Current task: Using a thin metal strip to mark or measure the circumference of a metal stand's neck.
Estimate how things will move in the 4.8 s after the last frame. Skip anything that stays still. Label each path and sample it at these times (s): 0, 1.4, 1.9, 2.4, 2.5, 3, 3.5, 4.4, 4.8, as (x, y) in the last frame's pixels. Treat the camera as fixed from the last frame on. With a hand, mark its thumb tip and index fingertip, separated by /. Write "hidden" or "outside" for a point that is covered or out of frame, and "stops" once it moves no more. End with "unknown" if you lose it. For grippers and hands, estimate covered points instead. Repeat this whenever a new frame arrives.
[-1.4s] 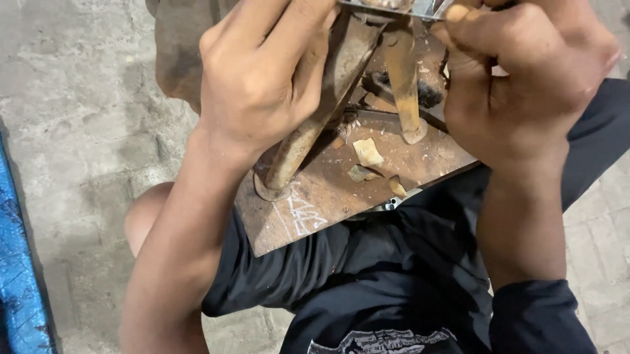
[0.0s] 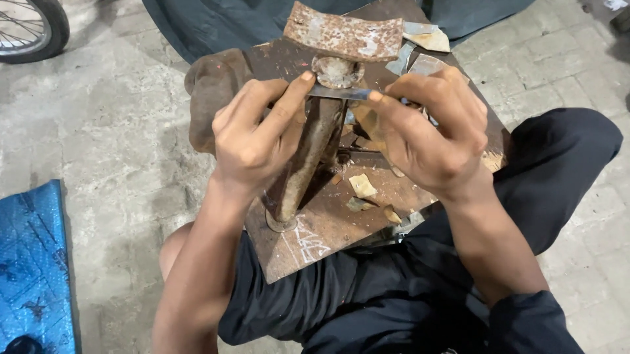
left hand: (299, 92)/(309, 74) (303, 92)/(309, 82) (299, 94)/(307, 78) (304, 86)/(307, 75) (305, 87)/(304, 76) (306, 87)/(312, 66) (310, 91)/(312, 81) (310, 85)/(310, 77) (306, 89)/(308, 84)
right hand: (371, 92)/(371, 97) (393, 93)/(369, 93) (393, 93)/(371, 97) (377, 96)/(361, 105) (380, 92)/(359, 102) (386, 93)/(367, 89) (375, 94)/(369, 90) (382, 90)/(372, 90) (376, 92)/(371, 97)

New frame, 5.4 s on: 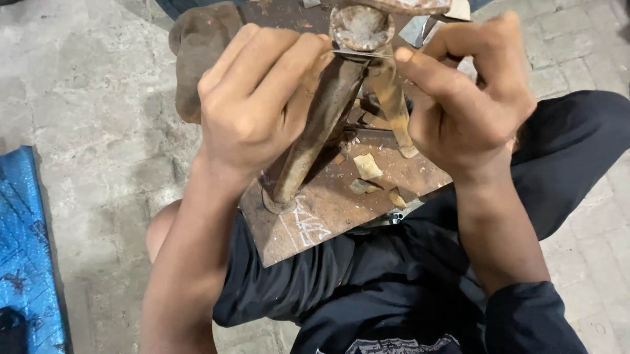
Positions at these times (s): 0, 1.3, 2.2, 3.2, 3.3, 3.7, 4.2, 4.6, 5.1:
thin metal strip: (363, 55) (392, 70) (346, 49) (361, 58) (357, 54) (367, 61) (362, 81) (354, 77) (327, 69)
rusty metal tripod stand: (348, 76) (348, 76) (342, 71) (340, 74) (343, 71) (342, 76) (351, 95) (345, 96) (349, 62)
left hand: (323, 49)/(324, 38) (338, 333)/(318, 291) (361, 87)/(327, 17) (362, 84)/(327, 18) (361, 85)/(327, 19) (359, 89)/(321, 23) (368, 101)/(325, 30) (375, 88)/(328, 27) (365, 87)/(325, 28)
right hand: (421, 49)/(396, 63) (431, 71)/(426, 78) (378, 64)/(357, 55) (403, 64)/(380, 65) (391, 56)/(367, 54) (408, 62)/(382, 62) (398, 92)/(381, 84) (387, 89)/(373, 85) (354, 91)/(342, 81)

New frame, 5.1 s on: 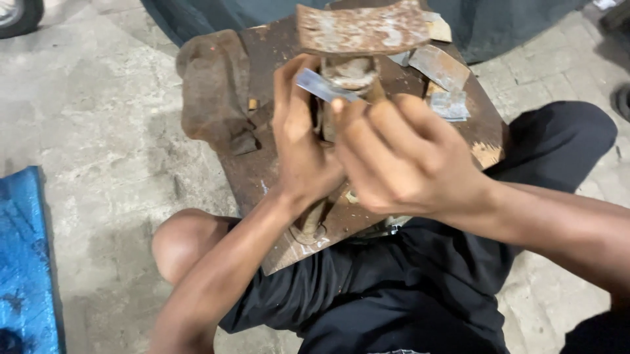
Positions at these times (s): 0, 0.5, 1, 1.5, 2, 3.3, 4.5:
thin metal strip: (328, 89) (359, 105) (369, 96) (357, 96) (357, 100) (365, 112) (364, 107)
rusty metal tripod stand: (346, 84) (345, 118) stops
left hand: (361, 105)/(326, 54) (338, 110)/(317, 83) (320, 104)/(320, 104) (319, 101)/(327, 92) (320, 106)/(330, 114) (331, 126)/(332, 142) (328, 121)/(331, 140)
right hand: (351, 109)/(341, 100) (408, 107)/(372, 96) (381, 92)/(378, 95) (381, 97)/(376, 107) (373, 105)/(381, 106) (416, 96)/(422, 135) (412, 86)/(407, 102)

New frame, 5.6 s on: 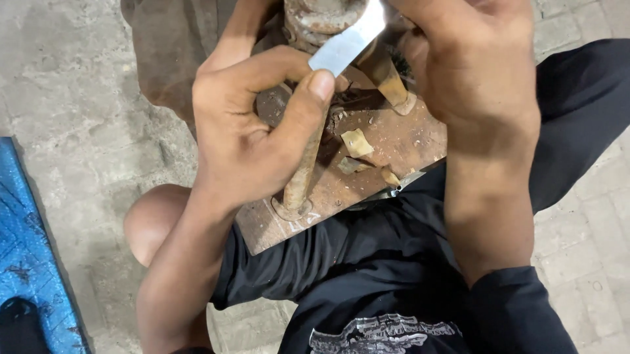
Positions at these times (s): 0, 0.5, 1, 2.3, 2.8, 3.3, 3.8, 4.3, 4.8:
thin metal strip: (349, 41) (350, 44) (349, 51) (346, 40) (363, 47) (355, 43) (369, 53) (367, 39) (373, 46)
rusty metal tripod stand: (320, 41) (330, 80) (329, 84) (327, 72) (329, 53) (320, 47) (325, 56) (330, 47) (339, 50)
left hand: (333, 89)/(335, 85) (316, 74)/(316, 82) (307, 83)/(315, 102) (306, 69)/(310, 81) (344, 91)/(351, 99) (336, 83)/(344, 83) (348, 98)/(353, 96) (344, 92)/(357, 101) (347, 86)/(360, 102)
right hand: (424, 11)/outside (413, 13)/outside (412, 6)/(409, 0) (411, 7)/(401, 6) (404, 31)/(397, 5) unknown

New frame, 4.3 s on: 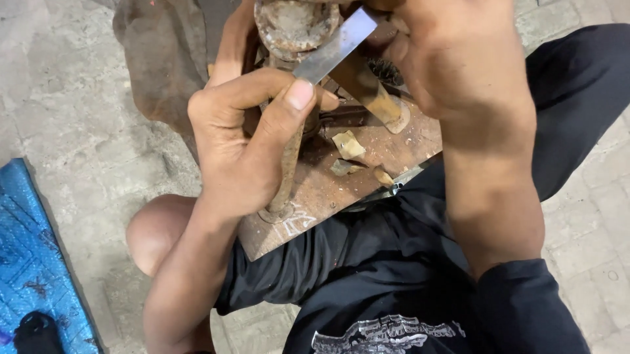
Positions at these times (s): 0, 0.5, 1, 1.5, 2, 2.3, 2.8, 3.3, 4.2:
thin metal strip: (336, 47) (340, 54) (329, 42) (334, 54) (328, 55) (327, 46) (338, 46) (296, 62) (300, 33)
rusty metal tripod stand: (293, 59) (301, 62) (291, 54) (292, 61) (293, 63) (289, 59) (309, 79) (292, 82) (292, 82)
left hand: (313, 101)/(329, 108) (315, 94)/(331, 108) (315, 92)/(328, 88) (311, 100)/(318, 102) (295, 92)/(310, 101) (300, 90)/(307, 84) (299, 89)/(298, 74) (239, 70)/(256, 100) (249, 14)/outside
right hand: (397, 24)/(371, 2) (377, 1)/outside outside outside/(369, 9) outside/(359, 5) outside (401, 12)/(383, 25) (350, 40)/(354, 100) (355, 11)/(348, 75)

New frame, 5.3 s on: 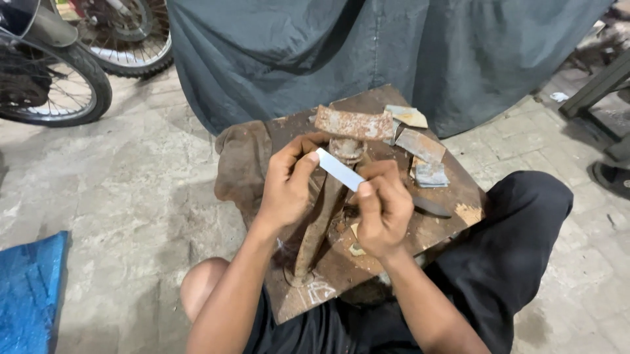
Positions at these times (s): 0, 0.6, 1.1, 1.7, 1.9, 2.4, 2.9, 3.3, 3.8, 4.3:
thin metal strip: (340, 170) (339, 169) (335, 165) (353, 165) (353, 160) (359, 178) (349, 163) (352, 168) (345, 169) (350, 179)
left hand: (315, 152)/(318, 172) (318, 141)/(315, 171) (314, 139)/(326, 162) (325, 156)/(325, 178) (326, 155)/(325, 171) (329, 175)/(326, 181) (324, 161)/(323, 174) (328, 167)/(327, 172) (317, 156)/(320, 174) (329, 182)/(327, 184)
right hand: (366, 178)/(352, 204) (355, 177)/(337, 209) (355, 179)/(339, 208) (380, 156)/(387, 190) (384, 153)/(375, 183) (387, 177)/(367, 191) (383, 157)/(365, 176) (388, 167)/(367, 178) (377, 168)/(361, 186) (384, 172)/(369, 185)

